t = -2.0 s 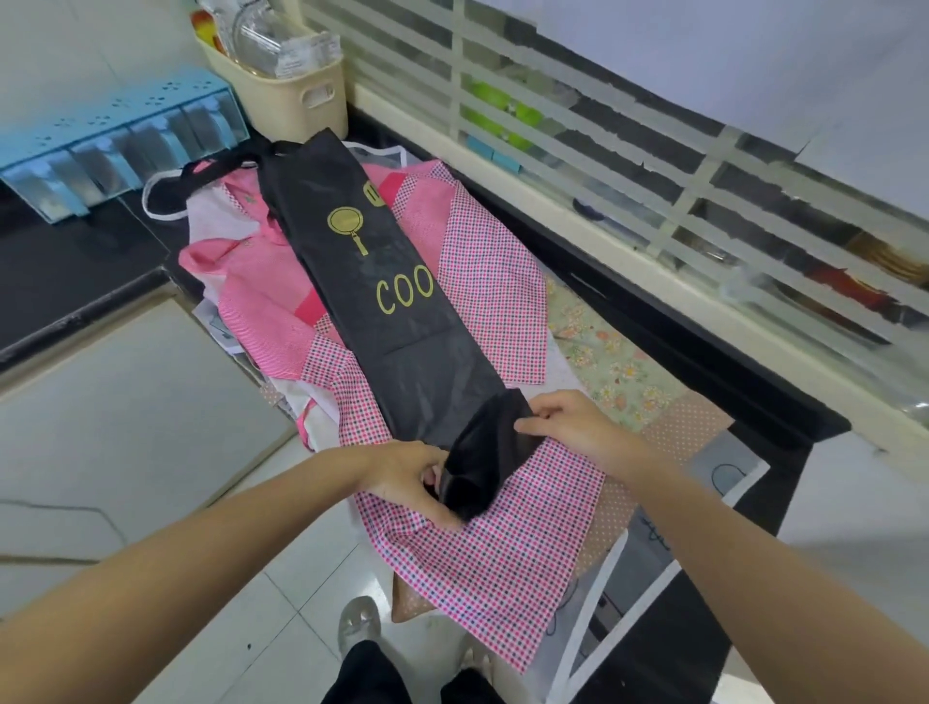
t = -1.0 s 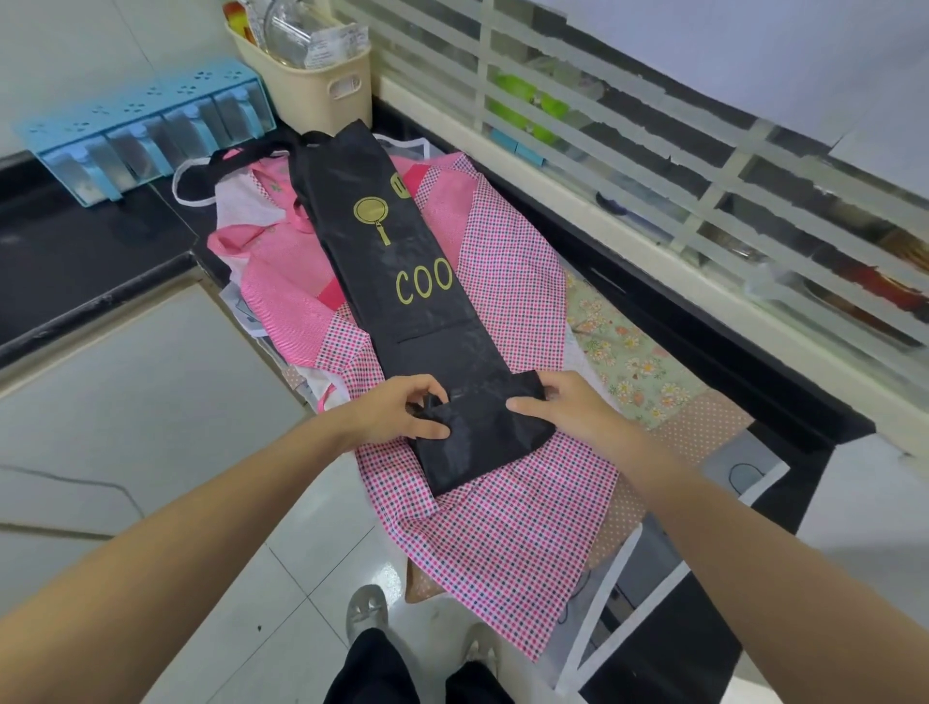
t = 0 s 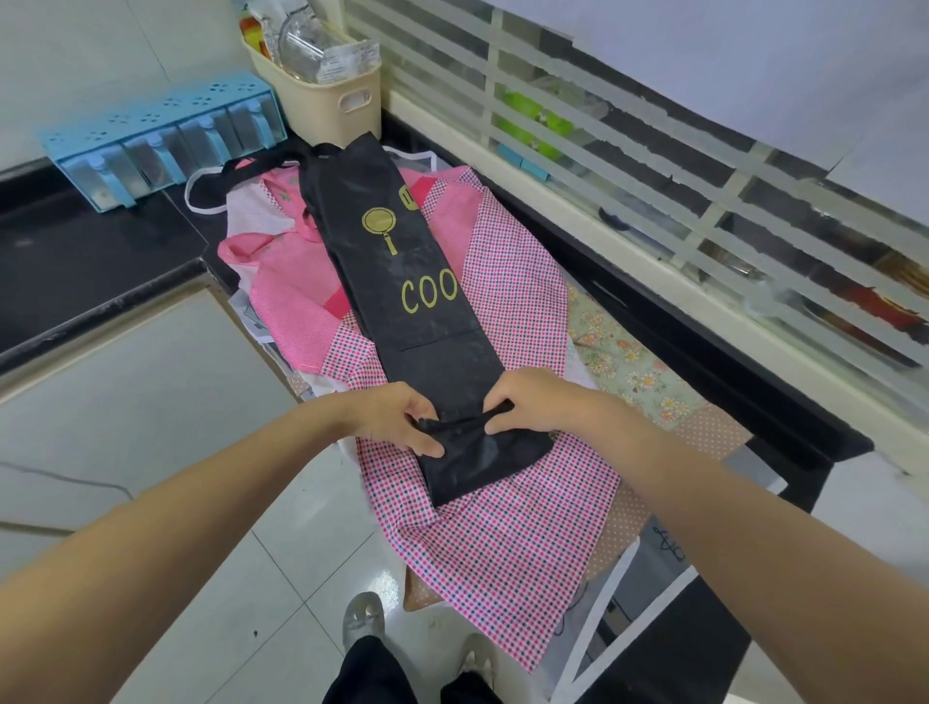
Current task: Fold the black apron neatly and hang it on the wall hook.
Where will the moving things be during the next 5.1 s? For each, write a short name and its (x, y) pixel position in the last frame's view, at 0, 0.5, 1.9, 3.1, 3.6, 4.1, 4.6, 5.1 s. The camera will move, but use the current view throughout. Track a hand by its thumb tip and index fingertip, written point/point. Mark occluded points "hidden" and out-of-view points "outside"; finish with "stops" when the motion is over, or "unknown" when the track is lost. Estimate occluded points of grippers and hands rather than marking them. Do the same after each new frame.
black apron with gold print: (418, 311) (419, 308) (418, 315) (421, 302) (420, 306) (419, 307) (417, 307) (411, 291)
left hand: (442, 446)/(441, 444) (448, 413)/(438, 434) (431, 439)/(427, 425) (402, 398)/(405, 423) (394, 407)/(385, 430) (411, 426)/(432, 419) (387, 436)/(405, 411) (392, 408)/(372, 421)
right hand: (478, 423)/(480, 422) (475, 404)/(507, 419) (512, 428)/(494, 387) (490, 399)/(504, 408) (494, 403)/(510, 419) (485, 414)/(491, 372) (504, 433)/(467, 388) (477, 361)/(483, 380)

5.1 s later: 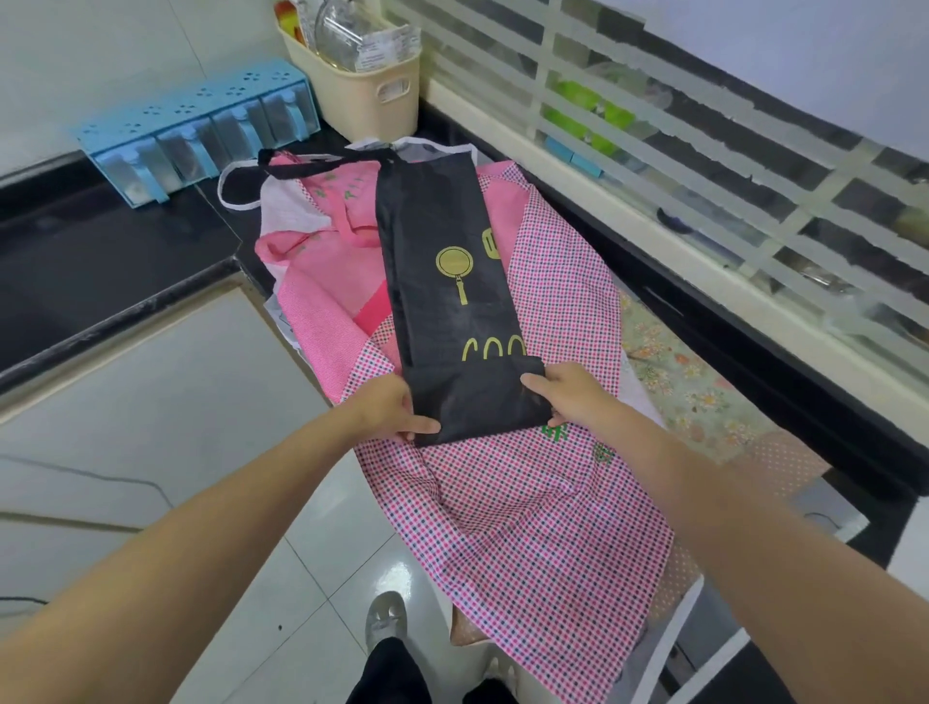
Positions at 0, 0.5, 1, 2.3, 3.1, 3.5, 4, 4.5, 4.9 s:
black apron with gold print: (456, 298) (455, 302) (454, 303) (457, 314) (452, 317) (450, 325) (443, 334) (441, 336) (457, 335)
left hand: (435, 423)/(413, 435) (427, 368)/(432, 359) (411, 377)/(412, 351) (407, 365)/(399, 366) (398, 349)/(417, 321) (425, 337)/(422, 275) (418, 358)/(398, 275) (418, 360)/(402, 276) (416, 353)/(418, 268)
right hand: (525, 374)/(528, 393) (521, 364)/(533, 385) (512, 372)/(525, 356) (504, 358)/(515, 361) (473, 347)/(484, 309) (466, 351)/(466, 306) (435, 300)/(445, 267) (400, 228)/(416, 197) (441, 220)/(430, 181)

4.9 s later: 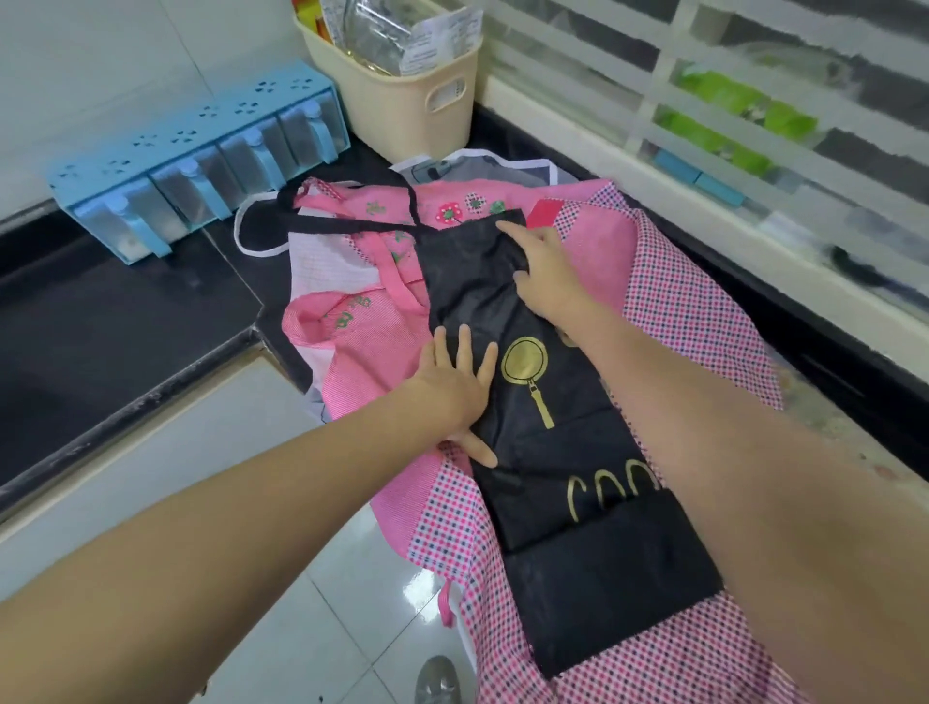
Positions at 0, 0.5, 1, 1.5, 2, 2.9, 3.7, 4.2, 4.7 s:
black apron with gold print: (547, 425) (568, 414) (570, 413) (571, 403) (571, 374) (564, 364) (574, 342) (574, 341) (559, 349)
left hand: (497, 457)/(491, 335) (514, 431)/(522, 320) (537, 420)/(576, 384) (480, 533)/(514, 500) (505, 470)/(493, 502) (537, 441)/(531, 436) (507, 352)/(476, 346) (507, 341)/(497, 326) (498, 313)/(503, 321)
right hand: (518, 268)/(501, 217) (565, 336)/(580, 287) (574, 552)/(578, 536) (626, 597)/(574, 518) (642, 461)/(667, 490) (614, 500)/(601, 431) (604, 410)/(614, 417) (607, 390)/(630, 396) (648, 391)/(637, 394)

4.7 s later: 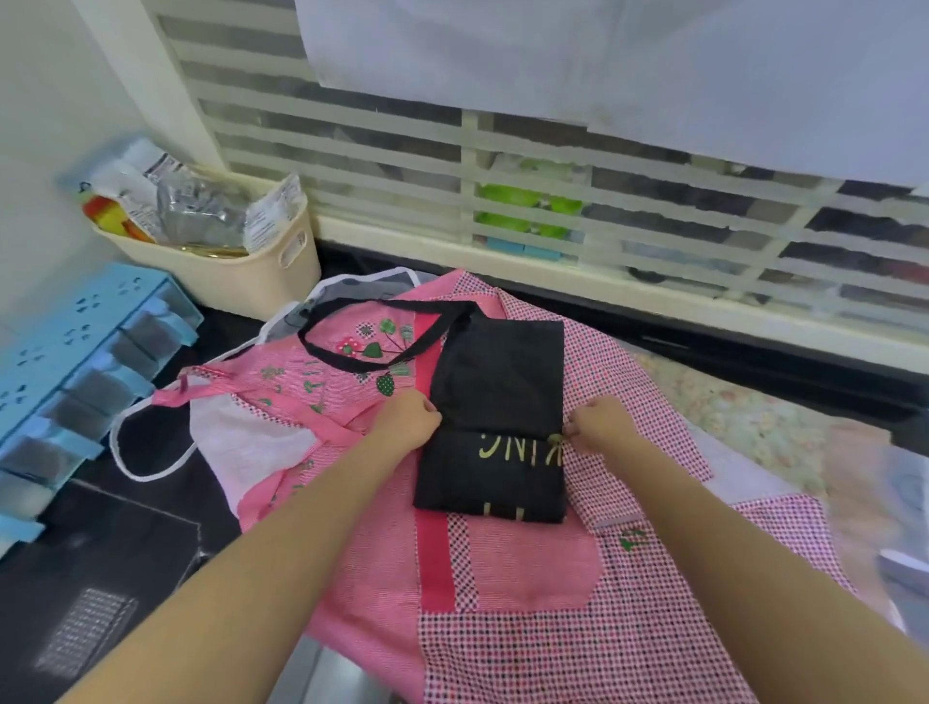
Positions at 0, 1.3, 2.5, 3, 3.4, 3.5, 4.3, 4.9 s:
left hand: (434, 413)/(438, 416) (436, 423)/(421, 424) (430, 362)/(428, 361) (439, 325)/(430, 324) (426, 323)/(424, 332) (424, 314)/(412, 316) (481, 418)/(503, 339) (452, 423)/(468, 349)
right hand: (572, 418)/(569, 425) (548, 394)/(544, 413) (543, 324)/(533, 344) (530, 304)/(532, 309) (522, 331)/(524, 345) (519, 334)/(518, 352) (533, 367)/(540, 378) (488, 393)/(486, 353)

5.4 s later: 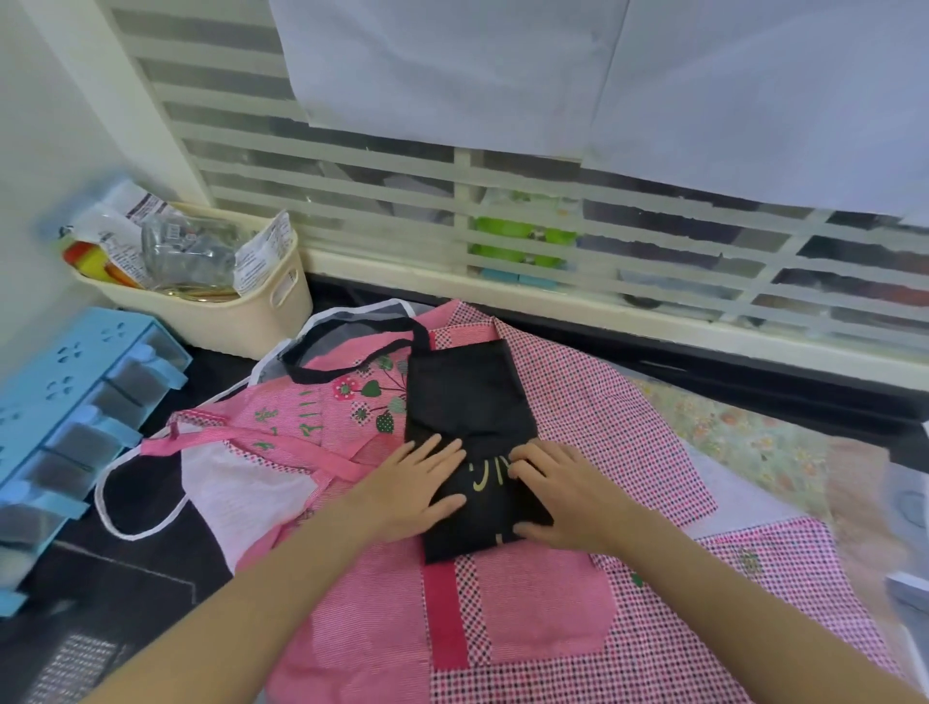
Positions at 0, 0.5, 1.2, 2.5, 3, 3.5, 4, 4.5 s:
black apron with gold print: (476, 447) (468, 432) (483, 442) (477, 470) (485, 472) (483, 482) (442, 442) (485, 332)
left hand: (467, 498)/(469, 442) (444, 466)/(440, 459) (459, 466)/(447, 390) (451, 451)/(439, 420) (454, 451)/(433, 425) (456, 458)/(448, 457) (413, 423)/(422, 406) (441, 344)/(455, 318)
right hand: (510, 526)/(502, 471) (503, 486)/(497, 468) (512, 433)/(530, 431) (448, 413)/(403, 395) (471, 384)/(456, 370) (506, 313)/(506, 337) (548, 416)/(532, 360) (550, 447)/(529, 441)

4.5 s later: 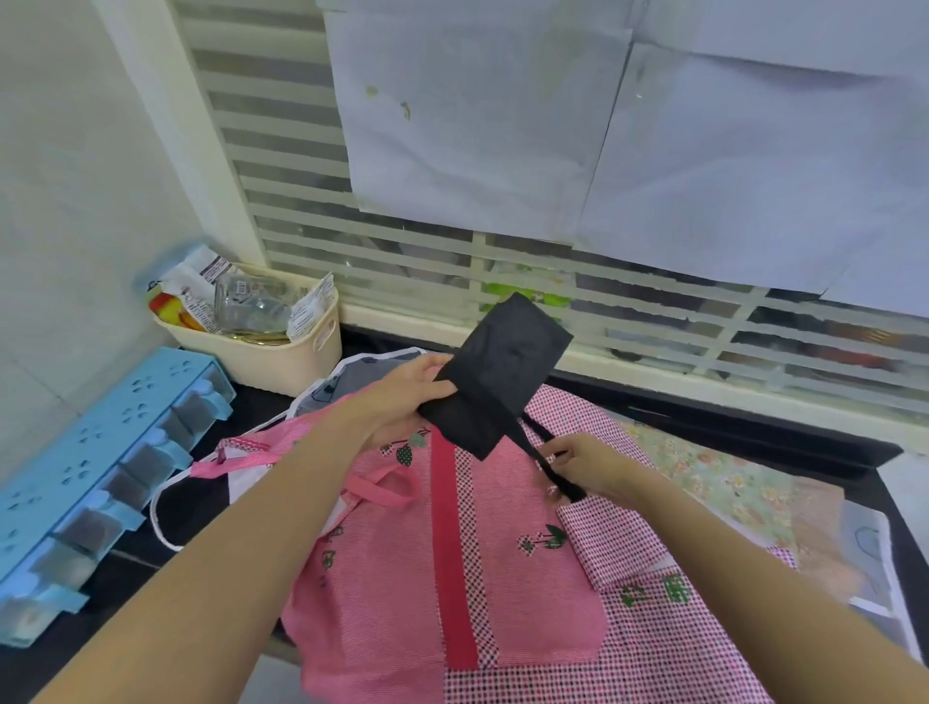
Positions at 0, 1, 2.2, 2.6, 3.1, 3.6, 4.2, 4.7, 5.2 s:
black apron with gold print: (496, 375) (483, 424) (523, 449) (527, 471) (558, 449) (542, 375) outside hidden hidden
left hand: (462, 382)/(474, 363) (448, 417)/(469, 405) (520, 422)/(520, 426) (534, 420)/(527, 423) (521, 429)/(533, 432) (502, 365)/(524, 363) outside unknown
right hand: (549, 473)/(531, 468) (522, 408)/(521, 398) (520, 409)/(544, 427) (508, 440)/(548, 449) (558, 362)/(550, 392) (524, 306)/(522, 298) outside unknown

